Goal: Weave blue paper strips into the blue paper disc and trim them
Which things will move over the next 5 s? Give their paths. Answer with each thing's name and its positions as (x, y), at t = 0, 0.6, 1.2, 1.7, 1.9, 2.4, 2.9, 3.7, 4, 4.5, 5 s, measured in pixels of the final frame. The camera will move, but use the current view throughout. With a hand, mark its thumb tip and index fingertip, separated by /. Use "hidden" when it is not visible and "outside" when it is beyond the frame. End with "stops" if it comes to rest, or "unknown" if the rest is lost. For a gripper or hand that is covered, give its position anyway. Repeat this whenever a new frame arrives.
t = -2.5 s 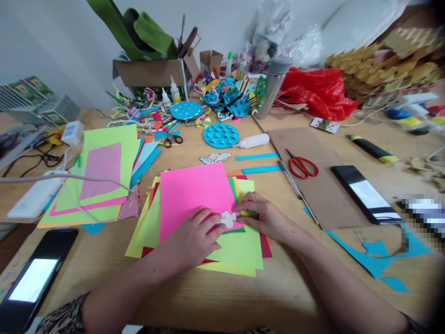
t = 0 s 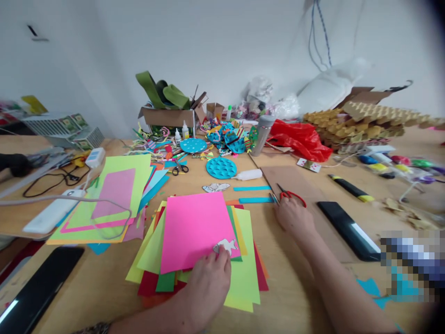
clear pen with black tip: (276, 201) (285, 193) (247, 212) (240, 218) (237, 221) (234, 225) (235, 239) (231, 241) (246, 232) (273, 209) (255, 218)
small white paper fish template: (225, 246) (225, 245) (226, 246) (225, 246) (224, 247) (224, 247) (223, 246) (223, 248) (230, 237) (255, 207) (238, 218)
bright pink square paper sheet: (198, 228) (198, 228) (198, 228) (198, 228) (198, 228) (198, 228) (198, 228) (198, 227) (199, 228) (204, 246) (202, 250)
left hand: (214, 270)/(227, 255) (252, 329)/(231, 254) (249, 309)/(231, 255) (247, 313)/(231, 258) (246, 312)/(231, 258) (247, 308)/(230, 258) (249, 299)/(230, 257) (196, 202)/(196, 194) (192, 194)/(195, 195) (181, 219)/(178, 221) (172, 229)/(169, 232)
right hand: (284, 205)/(282, 205) (282, 197)/(285, 197) (243, 212)/(241, 211) (239, 217)/(236, 221) (235, 220)/(233, 225) (226, 226)/(229, 231) (228, 246)/(220, 239) (230, 250)/(219, 248) (233, 236)/(233, 235) (256, 206)/(260, 204) (240, 216)/(241, 216)

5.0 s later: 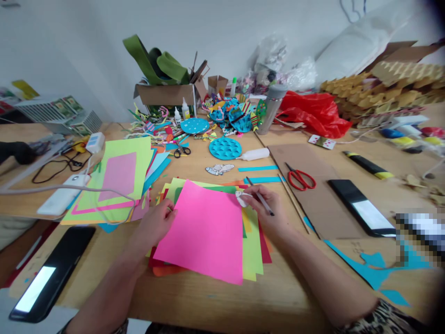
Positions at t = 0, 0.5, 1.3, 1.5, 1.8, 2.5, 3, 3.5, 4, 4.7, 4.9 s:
clear pen with black tip: (260, 197) (261, 196) (240, 222) (240, 221) (241, 222) (248, 221) (254, 218) (252, 219) (258, 212) (251, 206) (251, 207)
small white paper fish template: (242, 198) (241, 199) (231, 227) (231, 226) (232, 227) (232, 228) (234, 229) stops
bright pink square paper sheet: (206, 228) (206, 225) (200, 215) (201, 216) (201, 215) (206, 208) stops
left hand: (175, 210)/(173, 213) (182, 190)/(191, 188) (190, 182)/(198, 171) (192, 185)/(199, 171) (202, 201)/(207, 191) (221, 232)/(225, 229) (221, 236)/(229, 226) (223, 242)/(231, 227) stops
right hand: (244, 196)/(245, 196) (248, 198)/(244, 193) (231, 233)/(231, 226) (232, 234)/(229, 223) (237, 234)/(226, 222) (245, 234)/(228, 220) (247, 224)/(237, 220) (245, 226)/(235, 220) (247, 214)/(238, 210) (241, 221)/(235, 197) (240, 222)/(234, 197)

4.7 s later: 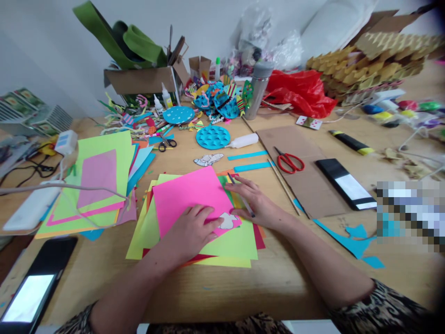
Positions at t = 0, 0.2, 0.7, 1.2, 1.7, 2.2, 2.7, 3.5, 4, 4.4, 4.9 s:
clear pen with black tip: (242, 196) (242, 196) (241, 196) (244, 193) (242, 194) (241, 194) (236, 196) (237, 195) (254, 185) (240, 191) (224, 204)
left hand: (217, 234)/(223, 220) (217, 234)/(223, 220) (216, 234)/(222, 220) (216, 234)/(222, 219) (216, 234)/(223, 220) (216, 234)/(222, 221) (223, 238)/(225, 222) (251, 261)/(236, 246) (249, 258)/(234, 243) (249, 259)/(234, 245) (250, 259)/(235, 246)
right hand: (232, 212)/(224, 188) (232, 212)/(224, 188) (232, 212)/(224, 188) (234, 205)/(228, 184) (232, 208)/(225, 185) (231, 209)/(224, 186) (225, 214)/(221, 187) (226, 215)/(223, 186) (243, 186)/(234, 187) (228, 194)/(228, 202) (214, 208)/(220, 217)

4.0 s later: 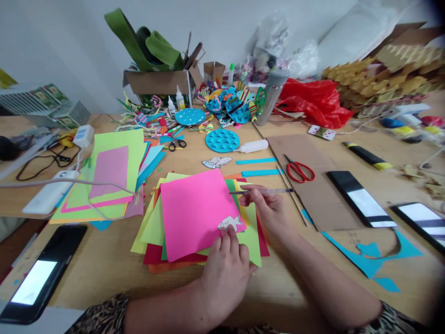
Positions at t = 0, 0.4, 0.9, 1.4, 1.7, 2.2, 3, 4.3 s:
clear pen with black tip: (263, 191) (248, 196) (231, 207) (229, 208) (230, 207) (235, 200) (240, 197) (245, 197)
right hand: (252, 191)/(243, 191) (236, 198)/(234, 206) (221, 210)/(225, 220) (219, 212)/(224, 222) (220, 210)/(226, 220) (224, 204)/(231, 215) (229, 200)/(234, 210) (235, 200)/(240, 210)

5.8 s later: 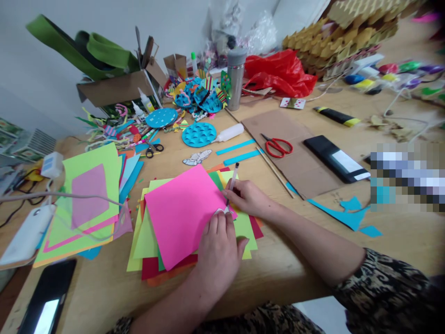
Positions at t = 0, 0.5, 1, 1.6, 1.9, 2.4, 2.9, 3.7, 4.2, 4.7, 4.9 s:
clear pen with black tip: (232, 184) (243, 189) (245, 188) (246, 189) (247, 190) (247, 192) (246, 193) (247, 194) (254, 199) (244, 211) (243, 211)
right hand: (223, 191)/(229, 199) (229, 200)/(232, 203) (230, 198)/(233, 203) (233, 198)/(235, 203) (233, 198)/(235, 204) (232, 201)/(235, 207) (231, 203)/(233, 208) (235, 204)/(238, 209) (236, 199)/(232, 202) (231, 205)/(230, 209) (232, 206)/(230, 210)

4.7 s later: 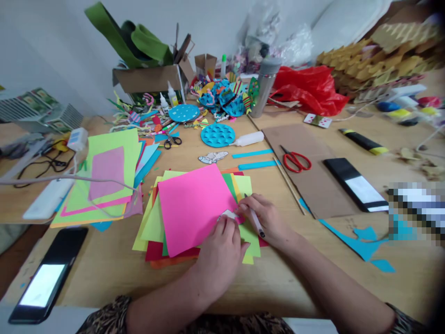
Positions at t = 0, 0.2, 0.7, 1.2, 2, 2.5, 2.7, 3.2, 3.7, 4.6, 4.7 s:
clear pen with black tip: (254, 216) (253, 216) (254, 214) (226, 192) (223, 199) (222, 201) (222, 201) (220, 203) (220, 204) (274, 195) (289, 205)
small white paper fish template: (228, 215) (228, 215) (227, 217) (227, 218) (223, 221) (222, 222) (221, 223) hidden hidden (229, 215) (226, 214)
left hand: (247, 242)/(236, 222) (247, 245)/(236, 224) (248, 246)/(234, 223) (256, 253)/(236, 236) (257, 255)/(237, 241) (257, 254)/(239, 243) (257, 254)/(238, 244) (257, 254)/(239, 236) (257, 254)/(239, 235) (229, 238)/(235, 227) (219, 232)/(231, 223)
right hand: (242, 208)/(240, 212) (243, 209)/(239, 213) (241, 207)/(236, 209) (211, 195)/(218, 208) (213, 204)/(222, 214) (211, 205)/(220, 215) (212, 207)/(221, 216) (210, 209)/(220, 217) (210, 209)/(221, 218) (249, 191)/(251, 202) (261, 198)/(262, 209)

